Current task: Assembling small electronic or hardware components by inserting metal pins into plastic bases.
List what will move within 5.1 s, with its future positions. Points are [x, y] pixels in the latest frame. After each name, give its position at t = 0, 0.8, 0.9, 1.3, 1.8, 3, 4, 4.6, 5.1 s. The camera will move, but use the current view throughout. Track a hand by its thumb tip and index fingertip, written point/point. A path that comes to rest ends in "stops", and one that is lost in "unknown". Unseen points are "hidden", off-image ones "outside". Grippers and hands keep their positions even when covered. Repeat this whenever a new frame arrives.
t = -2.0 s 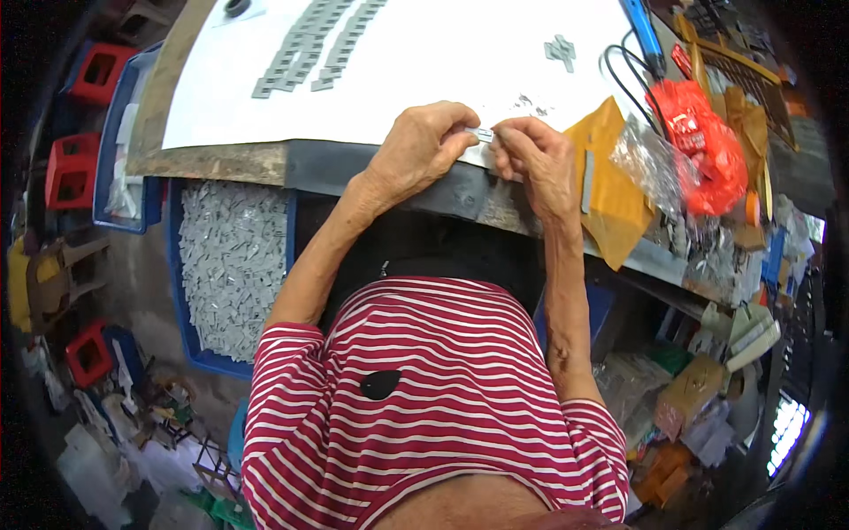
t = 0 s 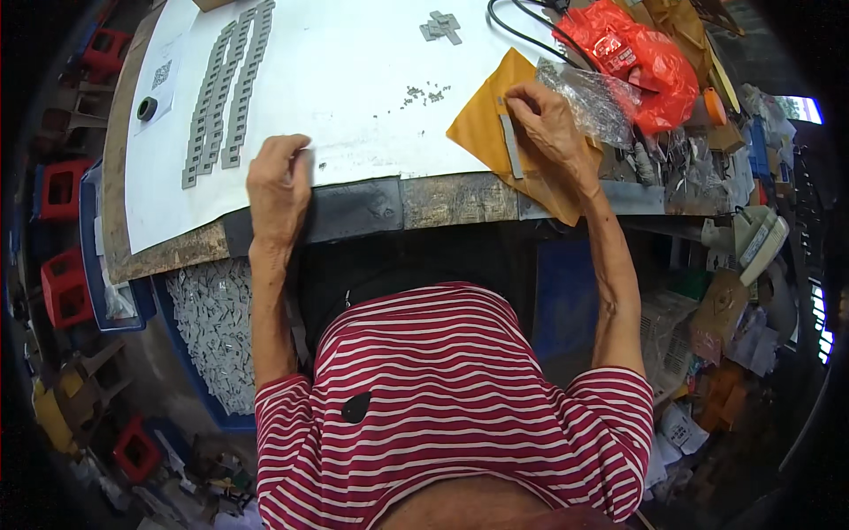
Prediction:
small gray plastic base: hidden hidden hidden hidden hidden [351, 135] [380, 155] [389, 167] [388, 171]
small bunch of gray plastic bases: [440, 28] [440, 28] [443, 27] hidden hidden [364, 114] stops
left hand: [296, 154]/[298, 144] [414, 45]/[416, 32] [427, 31]/[430, 15] [452, 36]/[451, 26] [378, 91]/[385, 75] [354, 142]/[351, 124] [379, 157]/[386, 136] [390, 172]/[397, 148] [385, 181]/[391, 157]
right hand: [515, 101]/[513, 97] [508, 94]/[512, 98] [512, 93]/[515, 97] [510, 101]/[516, 104] [514, 100]/[516, 99] [423, 151]/[418, 141] [441, 155]/[428, 144] [435, 162]/[432, 151] [429, 158]/[420, 153]

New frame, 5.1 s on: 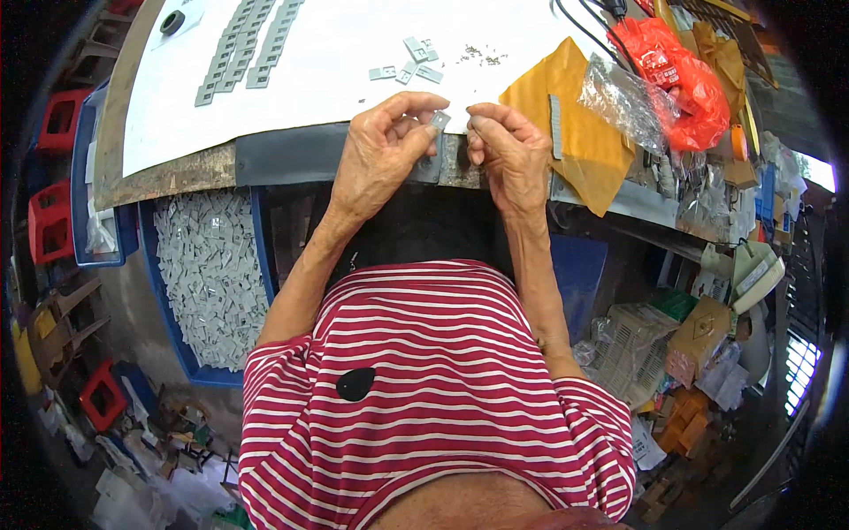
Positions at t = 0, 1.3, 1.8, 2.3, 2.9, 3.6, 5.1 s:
small gray plastic base: [438, 121] [424, 140] [443, 129] [452, 132] [446, 130] [442, 121] [436, 115]
left hand: [433, 129]/[444, 107] [422, 142]/[435, 121] [431, 131]/[443, 119] [445, 129]/[454, 121] [443, 129]/[454, 119] [442, 130]/[442, 110] [431, 122]/[434, 104]
right hand: [480, 118]/[471, 112] [468, 119]/[460, 110] [462, 130]/[461, 124] [462, 131]/[465, 126] [456, 129]/[458, 129] [461, 114]/[455, 113] [453, 106]/[446, 105]

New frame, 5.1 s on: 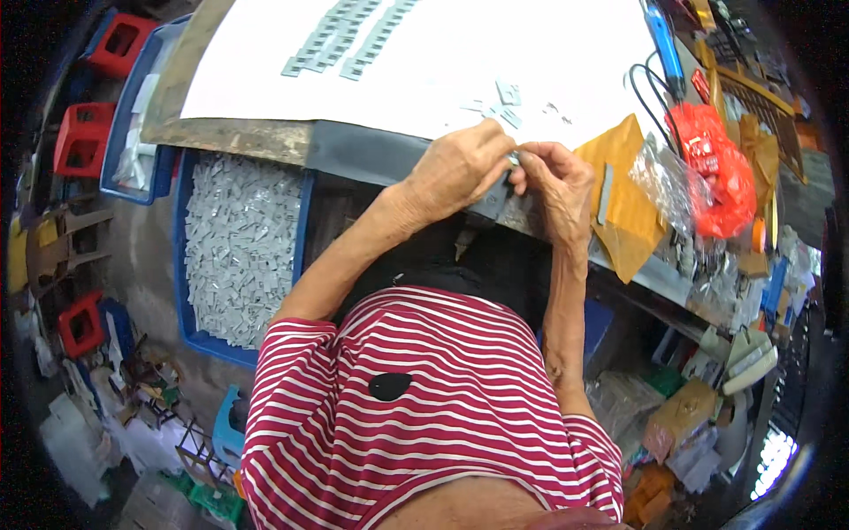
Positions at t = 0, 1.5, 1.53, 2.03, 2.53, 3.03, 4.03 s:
small gray plastic base: [513, 159] hidden hidden [343, 85] stops
small gray plastic base: [472, 105] [472, 105] [472, 105] [475, 104] [484, 107] [528, 134] [543, 164]
left hand: [504, 163]/[511, 147] [352, 89]/[356, 76] [361, 89]/[365, 76] [465, 103]/[466, 98] [472, 107]/[470, 103] [518, 137]/[525, 121] [535, 166]/[547, 154]
right hand: [526, 154]/[518, 150] [555, 194]/[548, 189] [557, 194]/[550, 189] [613, 200]/[605, 196] [615, 167]/[616, 164] [612, 164]/[613, 162] [601, 182]/[594, 187]

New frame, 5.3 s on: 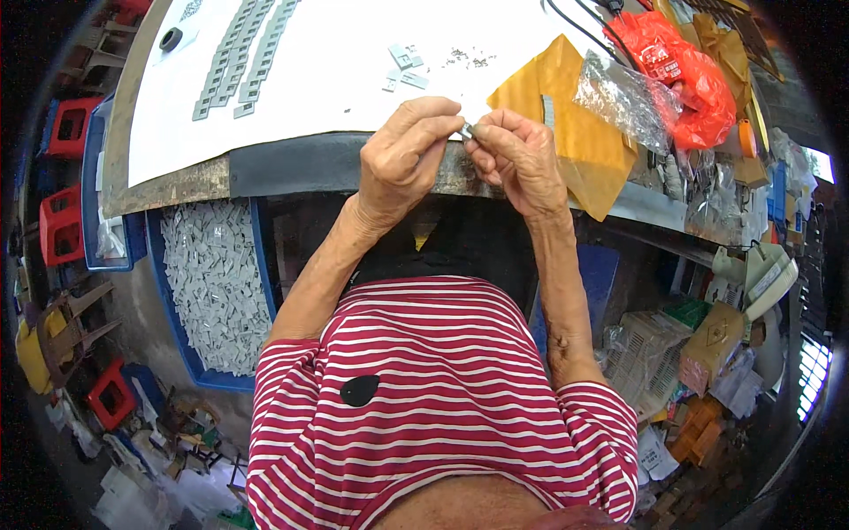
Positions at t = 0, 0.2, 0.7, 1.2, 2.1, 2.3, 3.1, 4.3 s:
small gray plastic base: [466, 131] [467, 134] [465, 132] [467, 141] [322, 111] [303, 80] outside hidden
left hand: [441, 128]/[454, 121] [443, 131]/[456, 125] [453, 137]/[467, 118] [459, 149]/[466, 126] [322, 118]/[319, 103] [303, 86]/[298, 74] outside [396, 63]/[398, 52]
right hand: [483, 125]/[476, 131] [484, 127]/[475, 132] [479, 128]/[479, 126] [482, 138]/[482, 134] [478, 131]/[465, 126] [475, 134]/[463, 132] [465, 196]/[455, 192] [557, 143]/[548, 138]

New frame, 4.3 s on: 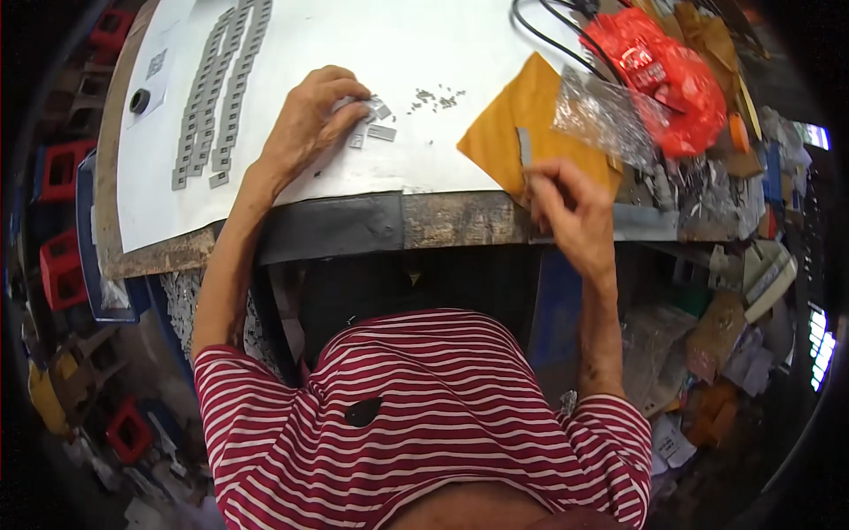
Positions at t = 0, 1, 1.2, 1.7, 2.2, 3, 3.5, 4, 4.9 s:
small gray plastic base: hidden [362, 99] [385, 115] [454, 142] [465, 154] [469, 177] [469, 184] [469, 191] [471, 198]
left hand: [365, 111]/[367, 98] [362, 104]/[352, 105] [376, 114]/[376, 113] [437, 141]/[447, 134] [447, 155]/[460, 144] [450, 170]/[465, 162] [458, 178]/[468, 171] [461, 181]/[470, 177] [463, 188]/[474, 188]
right hand: [536, 183]/[528, 178] [534, 122]/[534, 122] [537, 117]/[538, 127] [546, 118]/[541, 123] [496, 157]/[491, 159] [486, 175]/[485, 166] [480, 186]/[482, 176] [480, 187]/[482, 175] [479, 193]/[481, 178]

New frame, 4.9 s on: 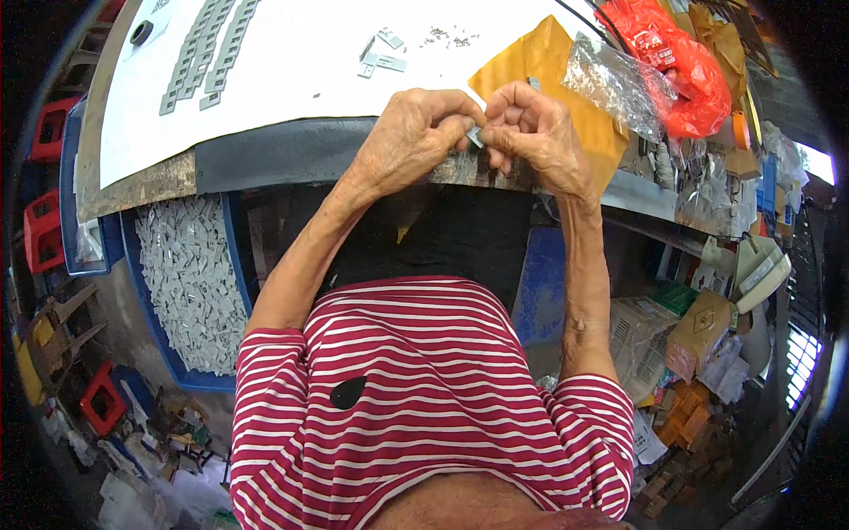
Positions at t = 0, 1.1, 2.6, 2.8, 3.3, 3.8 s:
small gray plastic base: [475, 135] [470, 110] outside outside outside hidden
left hand: [468, 122]/[479, 126] [460, 111]/[465, 90] outside outside outside outside
right hand: [484, 130]/[487, 116] [487, 102]/[482, 101] [459, 220]/[454, 217] [455, 216]/[451, 213] [455, 215]/[450, 214] [455, 213]/[450, 207]

